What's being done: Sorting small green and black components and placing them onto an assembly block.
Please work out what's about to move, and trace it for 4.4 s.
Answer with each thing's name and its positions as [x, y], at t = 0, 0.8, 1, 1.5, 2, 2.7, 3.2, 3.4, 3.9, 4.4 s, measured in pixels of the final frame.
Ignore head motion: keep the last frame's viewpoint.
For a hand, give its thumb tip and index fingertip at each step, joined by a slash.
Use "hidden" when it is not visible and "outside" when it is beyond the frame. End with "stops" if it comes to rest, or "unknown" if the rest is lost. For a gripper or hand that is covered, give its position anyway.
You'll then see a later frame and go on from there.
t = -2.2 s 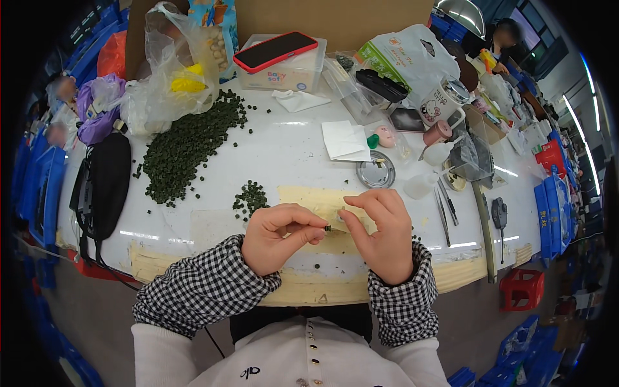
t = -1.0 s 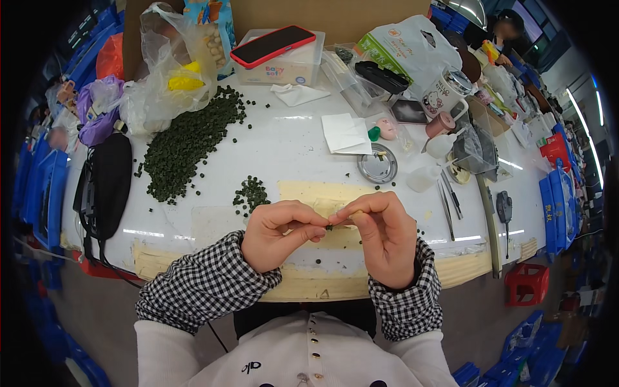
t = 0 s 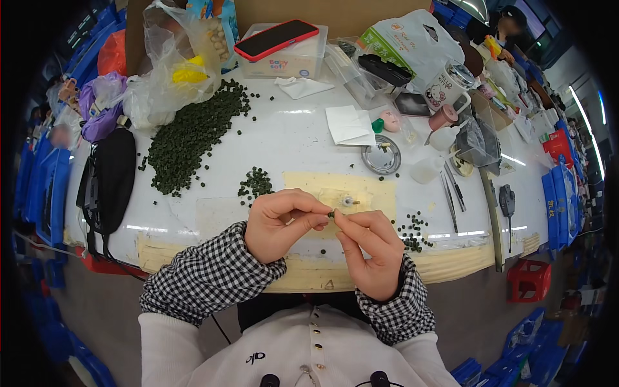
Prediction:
small dark green component: [331, 214] [332, 218] [335, 219] [329, 249] stops
left hand: [318, 219]/[328, 210] [320, 224]/[329, 214] [321, 224]/[330, 214] [320, 247]/[324, 242] [285, 218]/[282, 210] [294, 220]/[293, 216] [290, 214]/[288, 209] [292, 213]/[291, 207] [324, 235]/[332, 225] [322, 232]/[331, 224]
right hand: [341, 235]/[337, 212] [341, 238]/[336, 216] [348, 234]/[345, 214] [375, 241]/[378, 236] [365, 242]/[371, 239] [374, 236]/[376, 228] [367, 242]/[371, 237] [360, 244]/[361, 235] [353, 248]/[345, 235] [355, 243]/[348, 231]

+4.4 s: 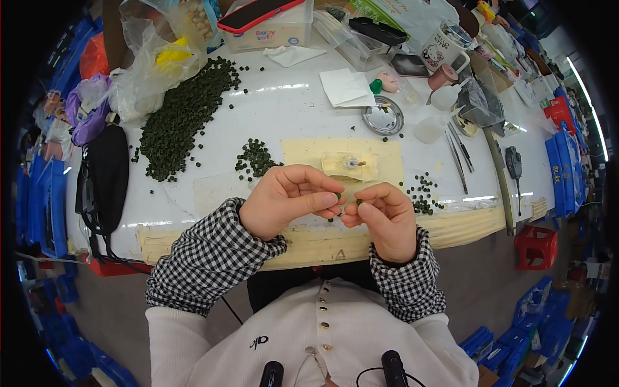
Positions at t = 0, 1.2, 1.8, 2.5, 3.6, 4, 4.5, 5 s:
thin glue applicator with a tan handle: [361, 164] [361, 164] [361, 164] [361, 164] [361, 164] [360, 162] [367, 184] [366, 186]
tiny dark green cap piece: [359, 202] [345, 201] [341, 200] hidden hidden hidden hidden hidden
right hand: [364, 208]/[356, 195] [345, 212]/[343, 196] [344, 211]/[341, 195] [341, 213]/[337, 192] [374, 173]/[379, 155] [368, 169]/[373, 155] [374, 181]/[370, 171] [365, 185]/[361, 178]

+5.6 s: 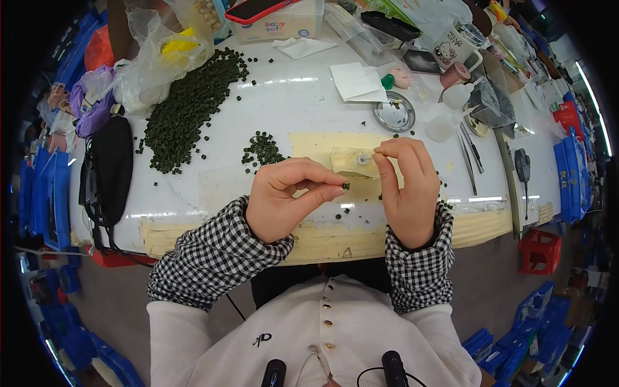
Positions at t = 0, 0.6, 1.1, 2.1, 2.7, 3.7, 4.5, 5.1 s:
small dark green component: [346, 186] [341, 181] [342, 183] [344, 187] [337, 216] [339, 217] hidden hidden
small dark green component: hidden hidden hidden hidden hidden [333, 184] [340, 195] [340, 193]
tiny dark green cap piece: hidden hidden hidden hidden hidden [367, 205] [360, 201] [358, 196]
left hand: [332, 194]/[341, 182] [331, 191]/[339, 178] [328, 191]/[338, 178] [332, 194]/[340, 182] [328, 209]/[332, 203] [323, 184]/[325, 179] [332, 197]/[343, 186] [331, 195]/[341, 184]
right hand: [382, 156]/[387, 151] [354, 202]/[351, 181] [351, 203]/[349, 181] [358, 202]/[354, 183] [388, 203]/[392, 199] [371, 208]/[366, 198] [365, 204]/[358, 193] [355, 207]/[355, 186]

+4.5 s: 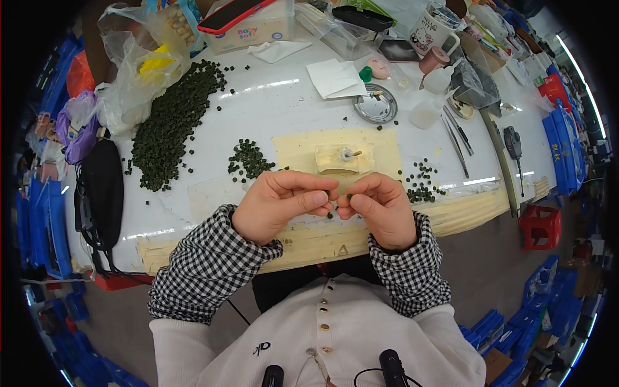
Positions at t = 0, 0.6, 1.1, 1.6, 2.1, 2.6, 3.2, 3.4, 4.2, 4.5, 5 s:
small dark green component: [328, 193] [328, 191] [333, 195] [335, 199] [337, 202] [327, 184] stops
left hand: [320, 196]/[330, 184] [319, 194]/[328, 182] [322, 203]/[323, 193] [323, 207]/[325, 197] [324, 209]/[326, 198] [316, 194]/[320, 181] stops
right hand: [354, 199]/[346, 189] [345, 204]/[343, 183] [340, 205]/[335, 188] [340, 209]/[334, 191] [340, 211]/[332, 192] [340, 205]/[331, 187] [337, 209]/[331, 189] [336, 209]/[330, 190] unknown

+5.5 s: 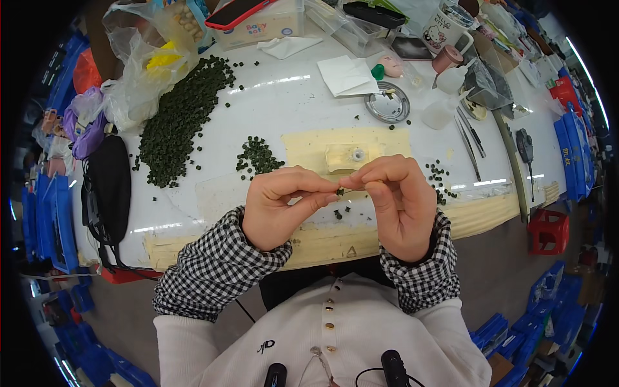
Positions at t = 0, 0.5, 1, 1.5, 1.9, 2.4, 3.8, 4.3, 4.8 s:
thin glue applicator with a tan handle: [369, 185] [366, 186] [363, 149] [366, 157] stops
right hand: [368, 183]/[365, 174] [366, 181]/[364, 175] [369, 153]/[374, 146] [353, 201]/[348, 181] [348, 205]/[339, 181] [347, 209]/[338, 187] [350, 213]/[339, 192] [346, 209]/[337, 183] [345, 209]/[336, 183]

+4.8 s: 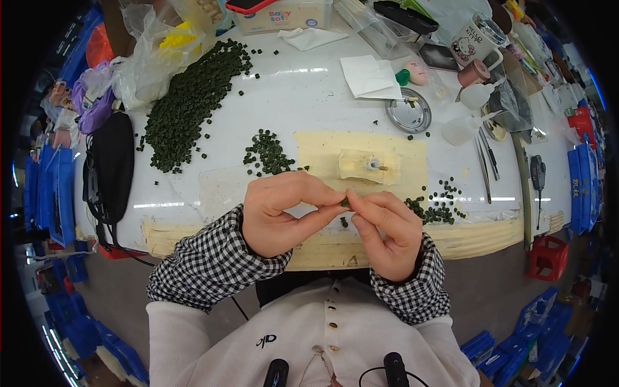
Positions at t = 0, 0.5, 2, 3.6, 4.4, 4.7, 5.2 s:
right hand: [353, 218]/[347, 192] [353, 218]/[347, 192] [387, 189]/[382, 167] [433, 194]/[437, 190] [436, 185]/[441, 183] [445, 201]/[448, 192] [432, 192]/[434, 180]

